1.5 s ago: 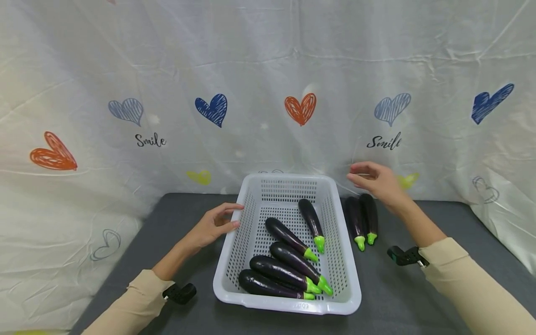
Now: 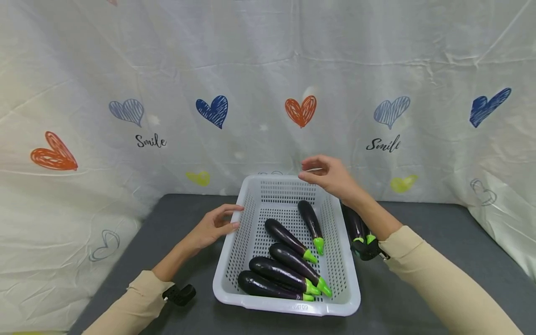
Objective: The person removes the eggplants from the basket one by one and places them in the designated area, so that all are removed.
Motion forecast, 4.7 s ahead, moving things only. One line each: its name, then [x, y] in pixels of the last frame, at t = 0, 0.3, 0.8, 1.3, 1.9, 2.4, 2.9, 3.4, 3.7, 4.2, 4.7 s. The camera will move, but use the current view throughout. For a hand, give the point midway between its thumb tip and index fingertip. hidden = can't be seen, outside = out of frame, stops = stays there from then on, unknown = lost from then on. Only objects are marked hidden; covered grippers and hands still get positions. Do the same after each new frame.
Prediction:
purple eggplant with green stem: [288, 239] [288, 239] [288, 239] [288, 239] [288, 239] [288, 239] [289, 239] [285, 235] [283, 230] [280, 223] [282, 217]
right hand: [300, 170] [284, 170] [266, 176] [261, 187] [266, 200] [265, 216] [265, 223] [263, 220] [264, 212] [265, 201] [268, 193]

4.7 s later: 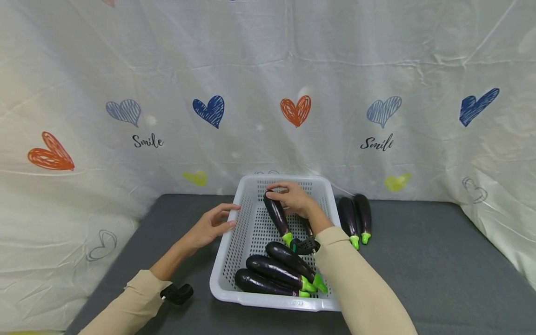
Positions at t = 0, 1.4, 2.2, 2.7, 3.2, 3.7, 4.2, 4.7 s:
purple eggplant with green stem: [278, 216] [278, 201] [281, 189] [289, 189] [297, 187] [307, 185] [321, 183] [330, 184]
right hand: [265, 192] [271, 183] [278, 172] [286, 170] [295, 170] [306, 167] [320, 167] [331, 168]

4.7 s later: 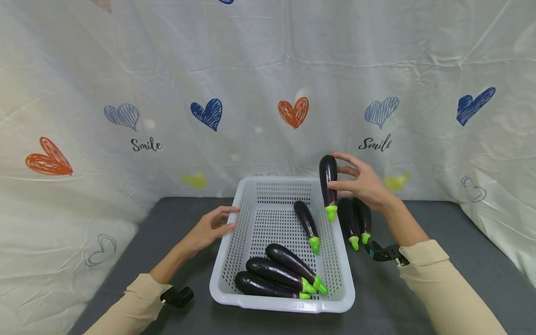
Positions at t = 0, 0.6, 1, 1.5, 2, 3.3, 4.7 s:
purple eggplant with green stem: [329, 185] [351, 191] [366, 203] [380, 216] [386, 221] [384, 219] [380, 218]
right hand: [330, 169] [352, 175] [365, 186] [378, 199] [385, 205] [383, 205] [381, 202]

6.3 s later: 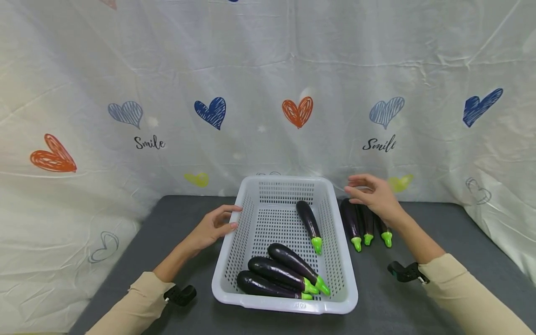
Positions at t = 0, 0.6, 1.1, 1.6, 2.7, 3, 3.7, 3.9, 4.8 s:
purple eggplant with green stem: [309, 224] [309, 224] [309, 224] [309, 224] [309, 224] [309, 224] [290, 229] stops
right hand: [346, 185] [322, 176] [302, 172] [287, 174] [279, 191] [281, 193] [276, 201] [273, 204] [273, 209]

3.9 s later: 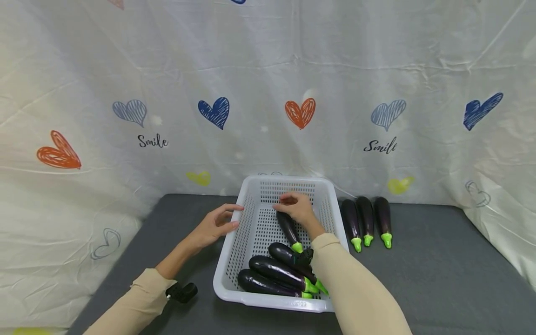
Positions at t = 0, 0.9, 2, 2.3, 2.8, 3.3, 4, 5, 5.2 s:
purple eggplant with green stem: [289, 229] [290, 231] [287, 216] [287, 213] [288, 206] [288, 198] [295, 195] [307, 191] [310, 189]
right hand: [274, 203] [274, 209] [273, 194] [274, 190] [278, 182] [280, 180] [288, 177] [300, 174] [304, 172]

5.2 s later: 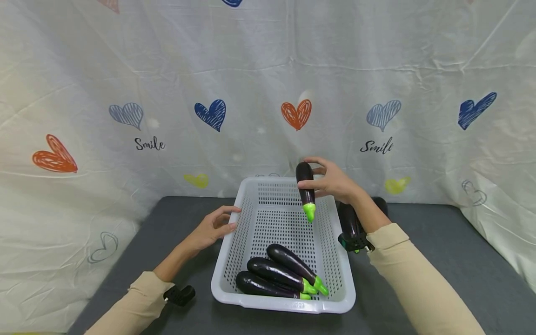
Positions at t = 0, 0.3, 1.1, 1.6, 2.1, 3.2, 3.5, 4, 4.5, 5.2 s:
purple eggplant with green stem: [307, 190] [314, 189] [331, 192] [343, 193] [356, 196] [389, 208] [397, 213] [399, 217] stops
right hand: [301, 173] [309, 173] [328, 176] [342, 178] [355, 179] [389, 191] [396, 196] [399, 201] [397, 204] [395, 206]

